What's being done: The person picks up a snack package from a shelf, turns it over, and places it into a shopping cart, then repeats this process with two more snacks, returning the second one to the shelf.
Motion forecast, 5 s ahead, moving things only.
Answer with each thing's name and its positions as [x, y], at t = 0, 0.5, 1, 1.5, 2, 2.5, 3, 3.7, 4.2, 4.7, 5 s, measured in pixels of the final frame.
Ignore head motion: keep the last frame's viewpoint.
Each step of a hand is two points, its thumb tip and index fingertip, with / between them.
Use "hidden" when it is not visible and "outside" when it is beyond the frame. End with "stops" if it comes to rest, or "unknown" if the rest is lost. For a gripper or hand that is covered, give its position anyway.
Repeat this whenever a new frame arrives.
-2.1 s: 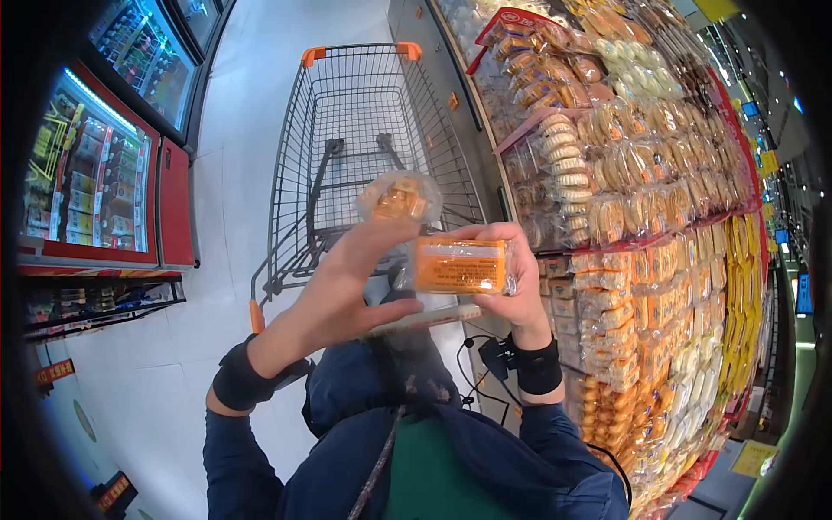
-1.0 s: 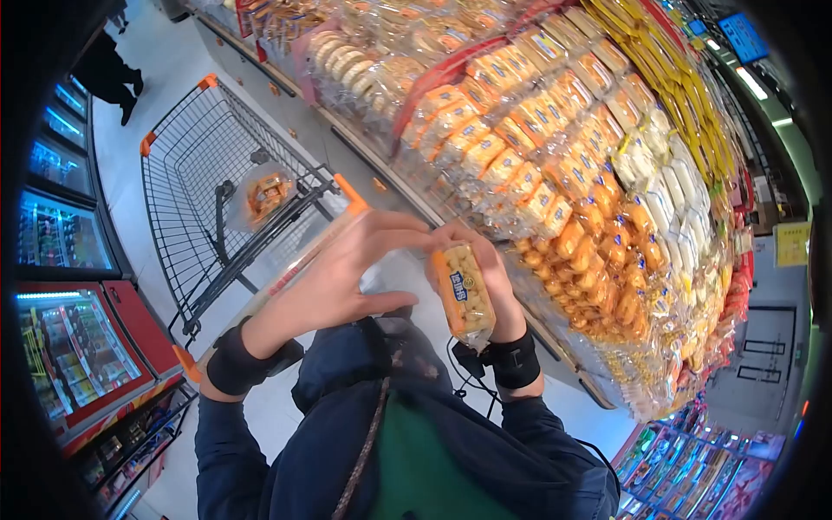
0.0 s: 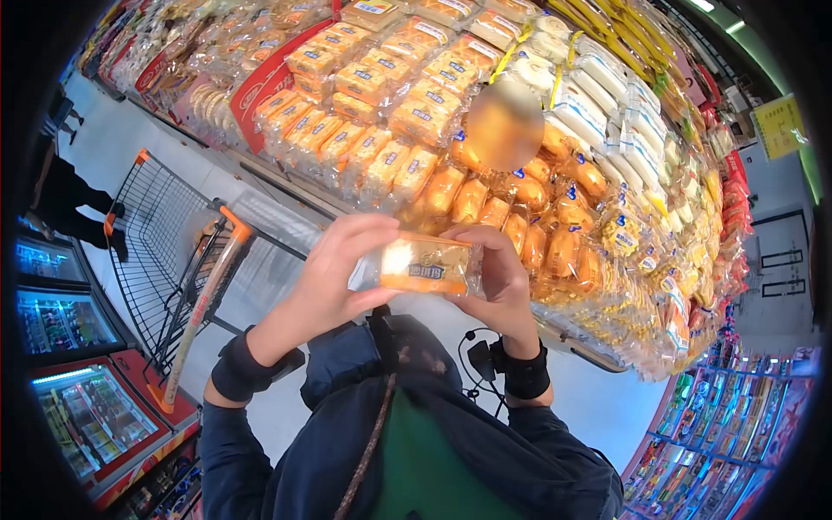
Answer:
orange wrapped sachima snack: [424, 265] [426, 239] [394, 164] [347, 26] [349, 20] [354, 20] [359, 21] [349, 23] stops
left hand: [400, 292]/[396, 234] [404, 259]/[437, 205] [365, 172]/[403, 123] [328, 33]/[350, 4] [335, 23]/[354, 5] [337, 23]/[357, 8] [341, 27]/[359, 10] [356, 105]/[384, 72] [328, 182]/[341, 146] [262, 281]/[254, 254] [233, 301]/[222, 276]
right hand: [442, 296]/[456, 233] [439, 276]/[455, 217] [402, 201]/[427, 143] [406, 180]/[423, 131] [397, 176]/[412, 139] [396, 188]/[405, 144] [404, 196]/[414, 158] [434, 214]/[440, 177] [448, 250]/[451, 219] [411, 298]/[401, 271] [361, 299]/[345, 275]

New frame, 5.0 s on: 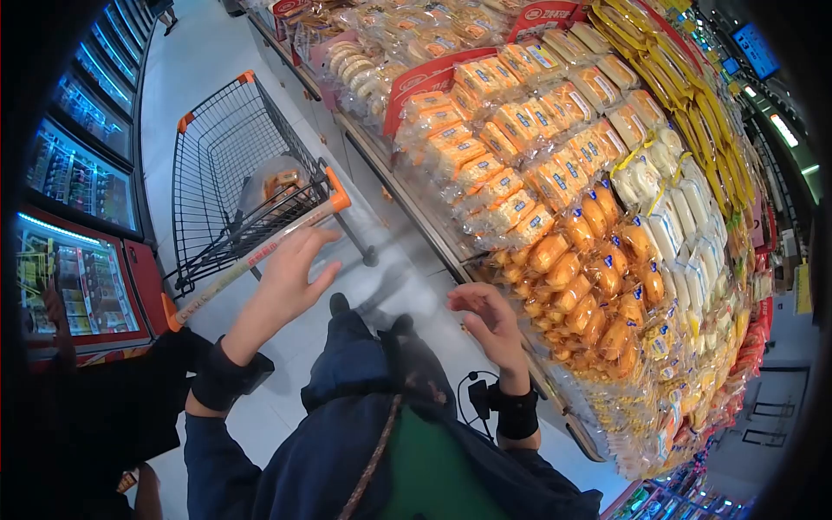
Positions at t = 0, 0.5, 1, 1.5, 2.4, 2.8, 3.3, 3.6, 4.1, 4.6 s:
wire shopping cart with orange corners: [243, 182] [243, 182] [243, 181] [249, 186] [274, 179] [277, 175] [281, 175] [282, 171] [285, 176] [276, 178]
left hand: [333, 267]/[334, 240] [251, 256]/[243, 238] [198, 287]/[196, 298] [206, 295]/[206, 305] [248, 282]/[244, 291] [300, 175]/[293, 176] [335, 180]/[332, 182] [342, 193]/[342, 194] [344, 188]/[344, 187] [339, 184]/[336, 183]
right hand: [461, 319]/[457, 292] [384, 266]/[380, 249] [301, 219]/[303, 206] [320, 234]/[321, 220] [381, 221]/[381, 207] [385, 217]/[382, 200] [385, 213]/[381, 198] [381, 203]/[376, 188] [381, 201]/[371, 190] [399, 212]/[387, 202]

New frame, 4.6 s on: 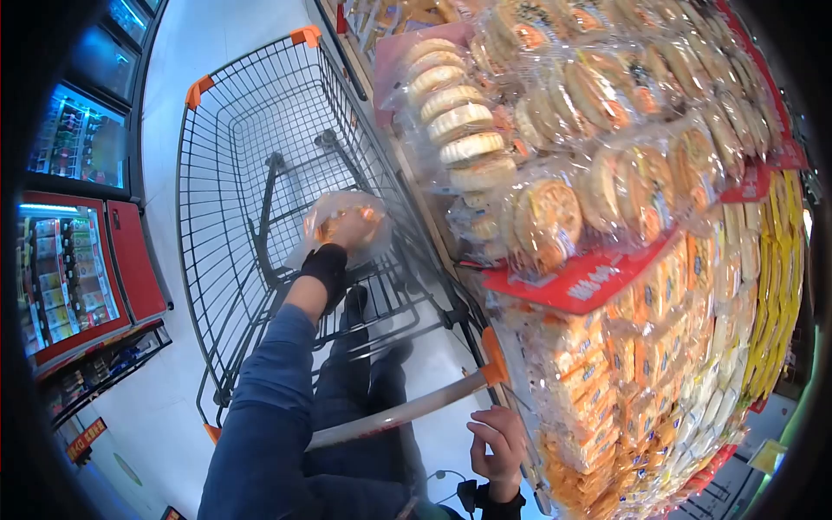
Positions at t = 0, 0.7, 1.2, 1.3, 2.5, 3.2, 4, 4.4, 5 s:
orange wrapped sachima snack: [368, 216] [445, 379] outside outside outside outside outside outside outside
left hand: [372, 228]/[367, 221] [453, 424]/[444, 378] outside outside outside outside outside outside outside
right hand: [480, 431]/[471, 426] [531, 517]/outside outside outside outside outside outside outside outside

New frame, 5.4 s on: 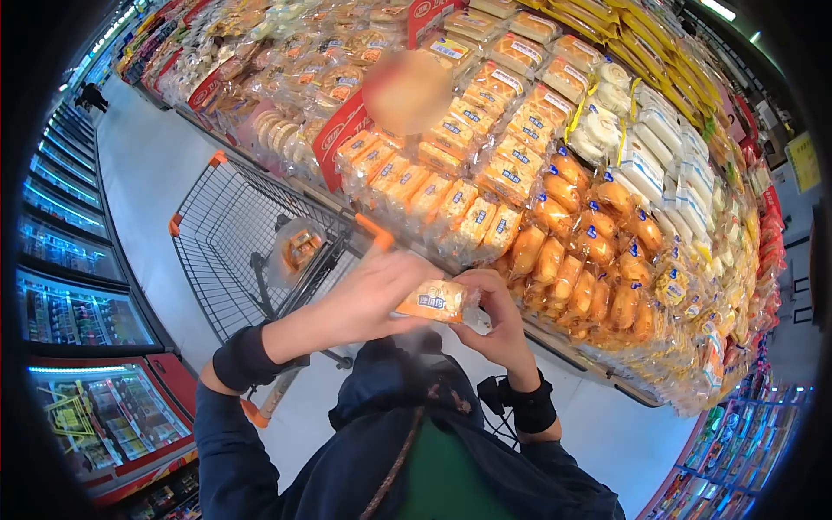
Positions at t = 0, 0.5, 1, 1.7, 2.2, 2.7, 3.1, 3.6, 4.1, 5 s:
orange wrapped sachima snack: [433, 300] [416, 80] [430, 74] [422, 85] stops
left hand: [421, 323]/[439, 277] [396, 87]/[412, 59] [404, 82]/[421, 60] [398, 112]/[410, 81] [333, 240]/[338, 205] [288, 338]/[277, 313] [254, 377]/[242, 359] [211, 390]/[200, 377] [194, 398]/[183, 385] [199, 337]/[196, 328]
right hand: [453, 324]/[463, 279] [450, 277]/[449, 248] [445, 260]/[444, 237] [466, 286]/[462, 267] [485, 319]/[480, 306] [454, 331]/[443, 321] [394, 340]/[382, 330] [314, 360]/[305, 352] [264, 343]/[259, 339] [283, 268]/[289, 267]

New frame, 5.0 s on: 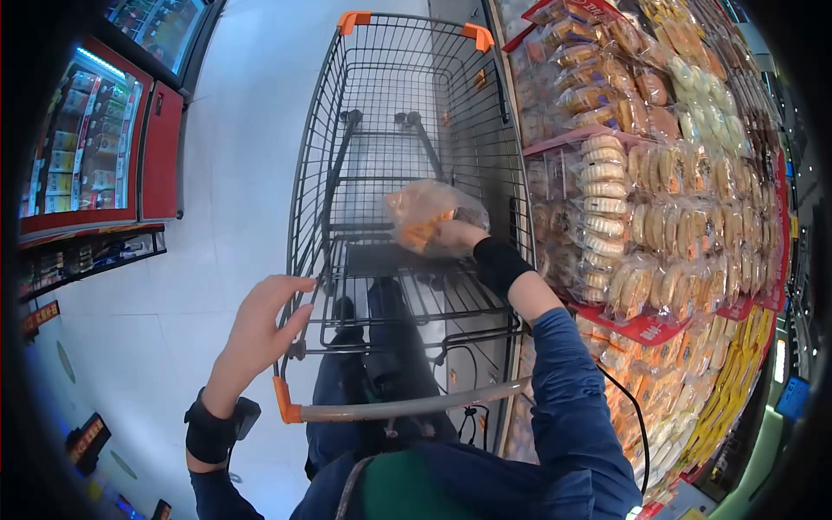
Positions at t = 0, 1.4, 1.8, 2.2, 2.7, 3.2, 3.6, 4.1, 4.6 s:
orange wrapped sachima snack: hidden [433, 233] [450, 490] outside outside outside outside outside outside
left hand: [306, 308]/[309, 285] [312, 341]/[314, 316] [359, 475]/[348, 447] outside outside outside outside outside outside
right hand: [428, 242]/[429, 240] [432, 242]/[428, 219] [461, 500]/[480, 473] outside outside outside outside outside outside

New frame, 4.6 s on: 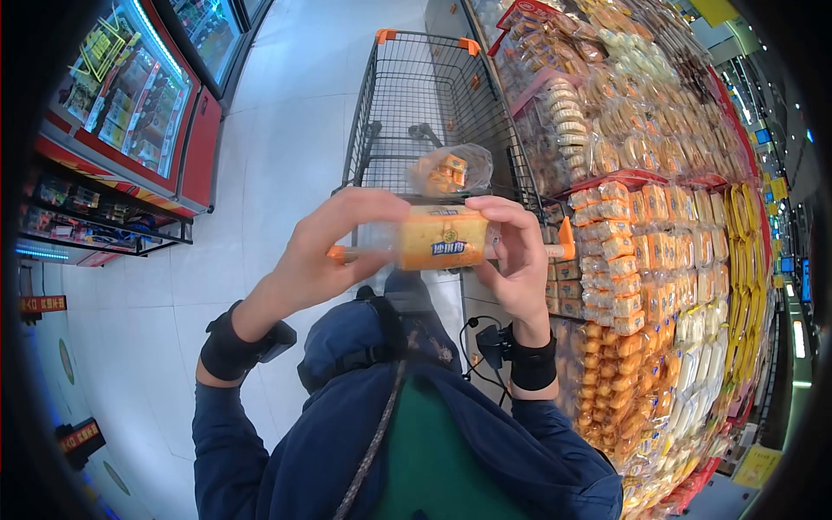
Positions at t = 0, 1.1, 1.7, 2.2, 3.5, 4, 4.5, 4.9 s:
orange wrapped sachima snack: [442, 238] [582, 317] [635, 363] [646, 359] [681, 254] stops
left hand: [386, 256]/[400, 215] [549, 318]/[584, 284] [630, 375]/[654, 351] [645, 369]/[667, 353] [683, 251]/[699, 250] [717, 314]/[732, 309] [654, 308]/[672, 291] [589, 283]/[600, 258]
right hand: [472, 262]/[484, 211] [580, 343]/[617, 306] [629, 384]/[652, 362] [639, 381]/[663, 361] [647, 373]/[657, 359] [652, 370]/[654, 354] [628, 377]/[639, 361] [616, 368]/[620, 352]

